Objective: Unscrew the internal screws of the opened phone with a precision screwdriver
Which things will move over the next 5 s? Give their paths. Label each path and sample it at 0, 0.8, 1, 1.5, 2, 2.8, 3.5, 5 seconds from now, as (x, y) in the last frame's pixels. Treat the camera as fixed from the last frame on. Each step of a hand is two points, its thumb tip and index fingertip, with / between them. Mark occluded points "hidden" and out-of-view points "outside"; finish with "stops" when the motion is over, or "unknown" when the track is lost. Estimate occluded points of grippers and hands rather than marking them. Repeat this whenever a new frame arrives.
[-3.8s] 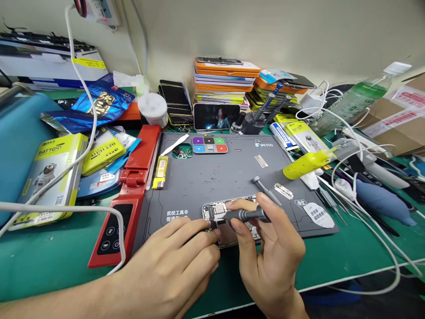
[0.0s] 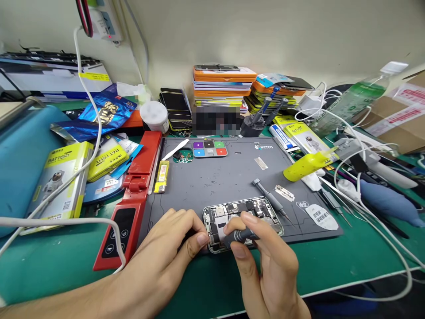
grey precision screwdriver: (238, 236) (224, 244) (224, 242) (225, 247) (232, 245) (255, 245) (273, 241) (267, 228)
left hand: (206, 229)/(201, 248) (207, 228)/(203, 252) (209, 231)/(205, 249) (215, 242)/(208, 255) (216, 247)/(209, 259) (215, 244)/(215, 257) (207, 225)/(211, 244) (211, 235)/(216, 252)
right hand: (238, 245)/(248, 218) (236, 249)/(219, 249) (239, 257)/(220, 249) (239, 256)/(226, 239) (236, 254)/(234, 232) (250, 246)/(277, 222) (272, 241)/(297, 208) (278, 224)/(283, 193)

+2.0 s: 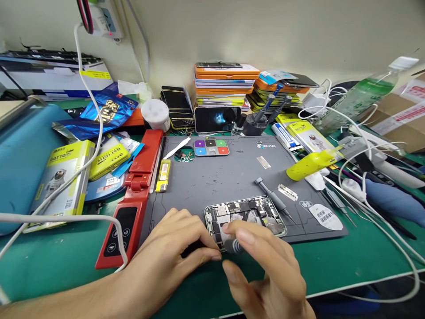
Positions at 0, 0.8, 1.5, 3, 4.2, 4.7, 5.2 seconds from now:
grey precision screwdriver: (235, 245) (259, 246) (277, 243) (271, 228) (268, 228) (272, 228) (241, 231)
left hand: (218, 247)/(211, 259) (217, 244)/(217, 257) (209, 225)/(213, 244) (213, 234)/(219, 253) (216, 235)/(222, 253) (216, 235)/(221, 255) (223, 288)/(222, 293)
right hand: (238, 255)/(237, 232) (253, 247)/(282, 222) (277, 242)/(303, 209) (282, 224)/(288, 193) (279, 225)/(285, 192) (284, 223)/(289, 191) (231, 237)/(255, 221)

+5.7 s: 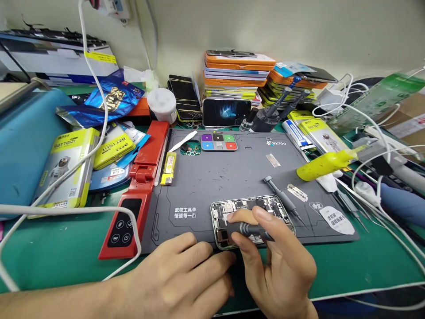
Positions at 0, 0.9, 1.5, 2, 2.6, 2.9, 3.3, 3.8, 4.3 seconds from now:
grey precision screwdriver: (244, 229) (238, 229) (238, 232) (237, 230) (238, 228) (237, 232) (237, 231) (236, 235) (235, 233)
left hand: (224, 280)/(225, 280) (222, 279)/(227, 274) (222, 283)/(225, 274) (220, 286)/(222, 274) (221, 283)/(222, 272) (220, 280)/(220, 274) (220, 275)/(217, 273) (219, 275)/(224, 270) (221, 269)/(225, 267)
right hand: (234, 232)/(253, 213) (246, 238)/(256, 217) (246, 238)/(260, 215) (252, 238)/(255, 216) (257, 238)/(254, 212) (258, 244)/(254, 221) (256, 242)/(252, 222) (256, 248)/(244, 222) (252, 244)/(248, 217)

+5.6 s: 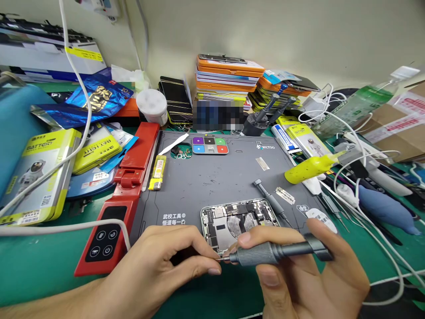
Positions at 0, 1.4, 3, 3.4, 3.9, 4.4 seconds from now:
grey precision screwdriver: (274, 253) (287, 257) (279, 241) (284, 248) (285, 249) (292, 253)
left hand: (220, 258)/(216, 269) (219, 263)/(221, 277) (222, 267)/(226, 275) (219, 261)/(231, 271) (219, 260)/(232, 267) (214, 252)/(234, 261)
right hand: (258, 255)/(303, 215) (280, 258)/(334, 217) (280, 244)/(312, 204) (285, 248)/(330, 214) (285, 250)/(334, 219) (285, 248)/(343, 225)

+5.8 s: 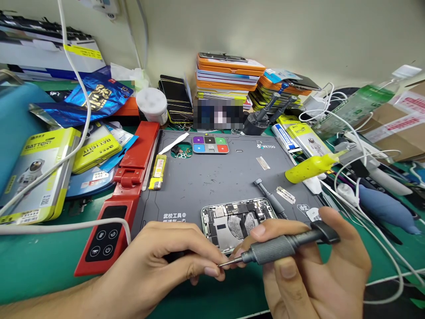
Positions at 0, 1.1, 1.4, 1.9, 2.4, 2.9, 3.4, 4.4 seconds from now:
grey precision screwdriver: (284, 245) (282, 240) (279, 239) (270, 227) (278, 234) (278, 237) (273, 233) (271, 234)
left hand: (220, 264)/(233, 275) (220, 260)/(238, 273) (219, 261)/(236, 274) (218, 252)/(237, 259) (220, 249)/(238, 249) (220, 250)/(241, 252) (221, 256)/(238, 259) (220, 256)/(233, 269)
right hand: (283, 246)/(322, 205) (284, 244)/(315, 201) (279, 239)/(308, 198) (275, 226)/(294, 188) (277, 233)/(315, 199) (277, 237)/(315, 205) (274, 234)/(303, 198) (272, 236)/(304, 202)

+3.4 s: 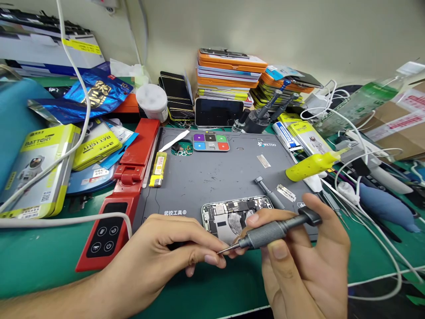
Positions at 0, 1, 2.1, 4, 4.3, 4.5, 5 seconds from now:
grey precision screwdriver: (274, 230) (273, 231) (271, 233) (293, 238) (269, 246) (257, 250) (248, 248)
left hand: (221, 252)/(239, 256) (221, 253)/(234, 265) (221, 259)/(237, 268) (206, 228)/(219, 237) (198, 222)/(206, 232) (200, 223)/(208, 233) (201, 226)/(208, 239)
right hand: (275, 231)/(304, 196) (273, 233)/(306, 199) (275, 234)/(302, 195) (291, 239)/(355, 205) unknown

